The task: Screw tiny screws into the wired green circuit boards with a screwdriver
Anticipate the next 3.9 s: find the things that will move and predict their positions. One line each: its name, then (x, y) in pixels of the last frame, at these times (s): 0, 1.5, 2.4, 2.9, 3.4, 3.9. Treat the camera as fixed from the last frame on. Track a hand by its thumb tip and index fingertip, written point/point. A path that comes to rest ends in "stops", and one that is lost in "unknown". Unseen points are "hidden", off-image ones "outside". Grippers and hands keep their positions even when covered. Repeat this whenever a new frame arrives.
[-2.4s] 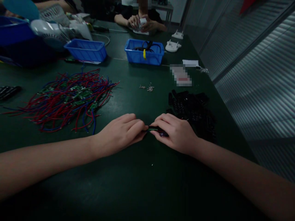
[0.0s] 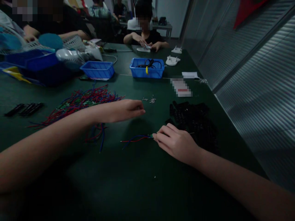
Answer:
left hand: (147, 112)/(143, 113) (145, 102)/(144, 100) (149, 96)/(147, 95) (149, 129)/(149, 127) (150, 130)/(149, 125) (150, 133)/(152, 133)
right hand: (159, 140)/(157, 139) (160, 140)/(155, 137) (160, 139)/(155, 136) (160, 139)/(157, 133) stops

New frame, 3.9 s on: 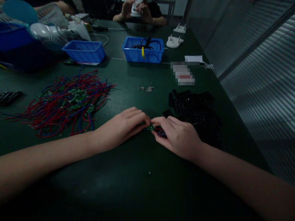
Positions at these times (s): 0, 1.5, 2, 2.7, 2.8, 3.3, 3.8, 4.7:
left hand: (145, 126)/(148, 125) (143, 136)/(149, 131) (147, 130)/(148, 128) (141, 88)/(141, 86) (142, 90)/(143, 88) (145, 92)/(145, 90) (143, 88)/(143, 86) (148, 127)/(146, 118)
right hand: (157, 132)/(153, 123) (156, 133)/(156, 127) (156, 133)/(157, 130) (156, 132)/(156, 132) (156, 132)/(156, 132) (156, 132)/(156, 132) (156, 132)/(157, 132) (154, 136)/(155, 122)

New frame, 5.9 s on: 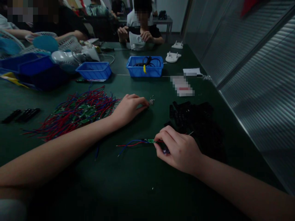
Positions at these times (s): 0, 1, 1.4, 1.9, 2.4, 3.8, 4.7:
left hand: (147, 107)/(148, 105) (150, 103)/(149, 101) (149, 105)/(150, 103) (151, 105)/(152, 98) (151, 104)/(152, 102) (149, 139)/(149, 136) (147, 144)/(150, 140)

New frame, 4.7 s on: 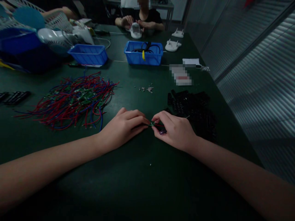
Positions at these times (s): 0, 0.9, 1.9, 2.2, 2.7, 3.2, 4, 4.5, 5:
left hand: (146, 127)/(149, 124) (144, 128)/(147, 125) (147, 124)/(145, 123) (148, 106)/(146, 106) (132, 80)/(135, 78) (139, 76)/(140, 66) (134, 89)/(137, 88) (145, 101)/(143, 100) (149, 123)/(147, 121)
right hand: (156, 128)/(155, 121) (156, 129)/(155, 124) (157, 127)/(156, 127) (156, 127)/(155, 127) (156, 127)/(153, 126) stops

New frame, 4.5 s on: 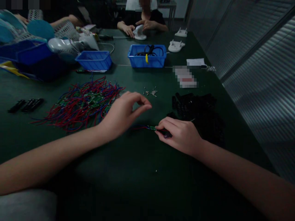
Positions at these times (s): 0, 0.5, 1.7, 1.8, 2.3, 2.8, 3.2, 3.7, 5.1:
small dark purple screwdriver: (167, 135) (168, 135) (168, 135) (168, 135) hidden hidden hidden hidden (159, 120)
left hand: (149, 106)/(147, 105) (153, 128)/(152, 126) (148, 133)/(152, 128) (148, 133)/(152, 130) (148, 132)/(150, 129) (148, 131)/(151, 126) (148, 131)/(150, 127) (148, 131)/(150, 126) (148, 130)/(152, 124)
right hand: (161, 132)/(159, 130) (160, 132)/(158, 130) (160, 132)/(159, 130) (160, 132)/(159, 130) (167, 101)/(176, 121) (168, 78)/(177, 106) (173, 80)/(176, 111) (165, 93)/(172, 119) (157, 115)/(157, 113)

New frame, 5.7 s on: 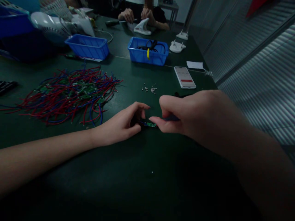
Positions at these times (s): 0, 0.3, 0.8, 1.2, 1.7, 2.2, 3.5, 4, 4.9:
green circuit board with red and blue wires: (151, 125) (151, 124) (152, 124) (152, 124) (145, 126) (149, 125) hidden (148, 126) (149, 125)
small dark purple screwdriver: (170, 117) (166, 115) (159, 112) (161, 116) hidden hidden (162, 125) (167, 114) (166, 115)
left hand: (140, 126)/(150, 110) (139, 126)/(151, 115) (139, 130)/(146, 127) (140, 127)/(148, 117) (139, 126)/(142, 125) (141, 131)/(142, 125) (143, 131)/(143, 125) (144, 130)/(142, 126) (143, 130)/(141, 126)
right hand: (153, 120)/(166, 111) (162, 111)/(161, 103) (155, 108)/(156, 102) (166, 116)/(151, 99) (155, 116)/(157, 106) (152, 116)/(165, 110) (152, 124)/(159, 114) (149, 119)/(165, 107) (158, 115)/(156, 108)

